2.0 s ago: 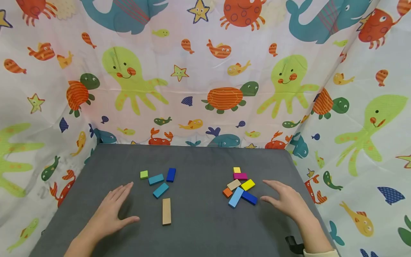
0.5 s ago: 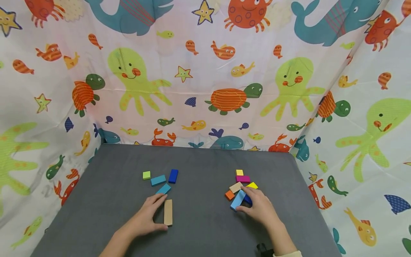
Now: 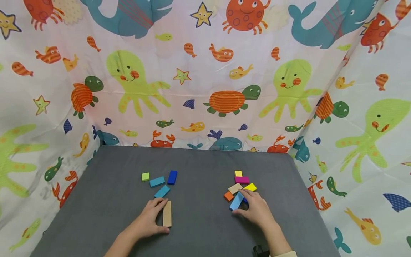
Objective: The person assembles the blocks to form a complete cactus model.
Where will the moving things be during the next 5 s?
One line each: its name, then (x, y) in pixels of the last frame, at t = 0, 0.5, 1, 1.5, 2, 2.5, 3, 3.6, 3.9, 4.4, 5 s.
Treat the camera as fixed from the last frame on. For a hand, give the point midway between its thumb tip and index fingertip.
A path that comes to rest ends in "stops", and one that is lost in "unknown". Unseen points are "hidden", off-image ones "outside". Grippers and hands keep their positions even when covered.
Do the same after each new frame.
long natural wood block: (167, 213) (168, 214) (177, 216) (189, 218) (198, 220) (203, 225) (204, 228) stops
long light blue block: (236, 201) (236, 202) (236, 201) (236, 201) (236, 201) (237, 201) (236, 201) (237, 201) (237, 199) (225, 196) (214, 194)
left hand: (172, 213) (173, 213) (182, 214) (194, 217) (204, 219) (209, 223) (209, 227) (209, 227) (207, 226) stops
right hand: (237, 199) (237, 200) (237, 201) (237, 201) (237, 200) (237, 200) (237, 199) (238, 199) (237, 197) (226, 194) (214, 192)

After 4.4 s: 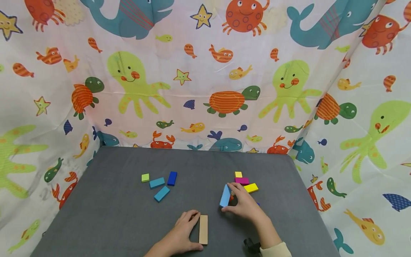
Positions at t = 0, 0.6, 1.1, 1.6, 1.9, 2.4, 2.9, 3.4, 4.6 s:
long light blue block: (225, 196) (214, 194) (208, 197) (206, 200) stops
left hand: (205, 228) (206, 228) (206, 228) (206, 228) (206, 228) (206, 228) (206, 227) (207, 226) (212, 220)
right hand: (226, 194) (214, 193) (209, 196) (206, 198) (205, 200) (204, 201) (204, 199) (204, 199) (217, 189)

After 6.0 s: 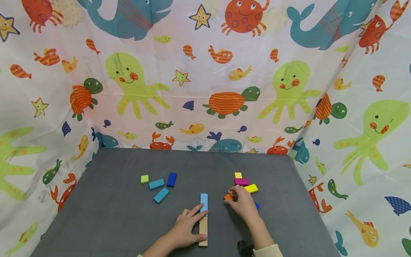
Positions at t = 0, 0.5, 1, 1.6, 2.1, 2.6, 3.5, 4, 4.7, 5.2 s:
small orange cube: (228, 197) (228, 197) (227, 198) (225, 195) (220, 191) (215, 188) (208, 185) (205, 187) stops
right hand: (228, 195) (227, 196) (227, 197) (224, 195) (219, 190) (214, 187) (208, 184) (204, 186) stops

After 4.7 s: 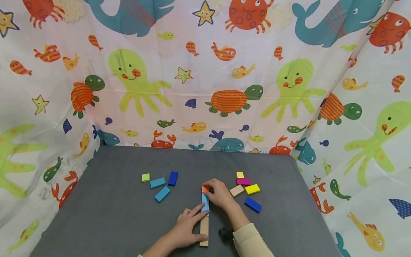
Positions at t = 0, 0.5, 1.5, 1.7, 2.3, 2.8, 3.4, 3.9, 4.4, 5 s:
short natural wood block: (237, 190) (237, 190) (237, 190) (237, 190) (237, 190) (235, 191) (232, 191) (225, 193) (219, 195) (217, 198)
right hand: (205, 188) (204, 188) (216, 186) (220, 186) (231, 186) (234, 190) (229, 190) (222, 192) (216, 194) (214, 197)

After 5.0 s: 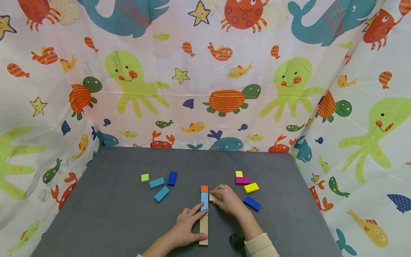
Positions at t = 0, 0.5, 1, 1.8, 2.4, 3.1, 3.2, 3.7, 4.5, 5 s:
dark blue block: (252, 203) (252, 203) (252, 203) (252, 203) (252, 203) (252, 203) (252, 203) (249, 204) (240, 193) (234, 190)
right hand: (213, 197) (212, 198) (217, 192) (235, 192) (247, 195) (250, 201) (250, 202) (247, 202) (238, 191) (233, 189)

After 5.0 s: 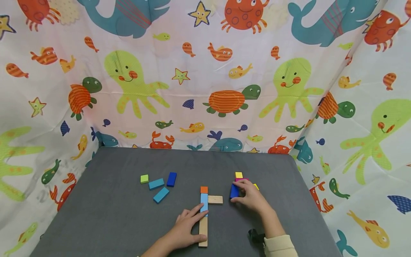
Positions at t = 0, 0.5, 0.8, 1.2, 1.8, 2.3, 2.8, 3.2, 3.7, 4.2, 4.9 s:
dark blue block: (234, 191) (231, 189) (229, 188) (225, 187) (222, 187) stops
right hand: (233, 190) (230, 187) (227, 186) (224, 186) (221, 185) (220, 187) (220, 188) (220, 188) (220, 185) (229, 180) (241, 182)

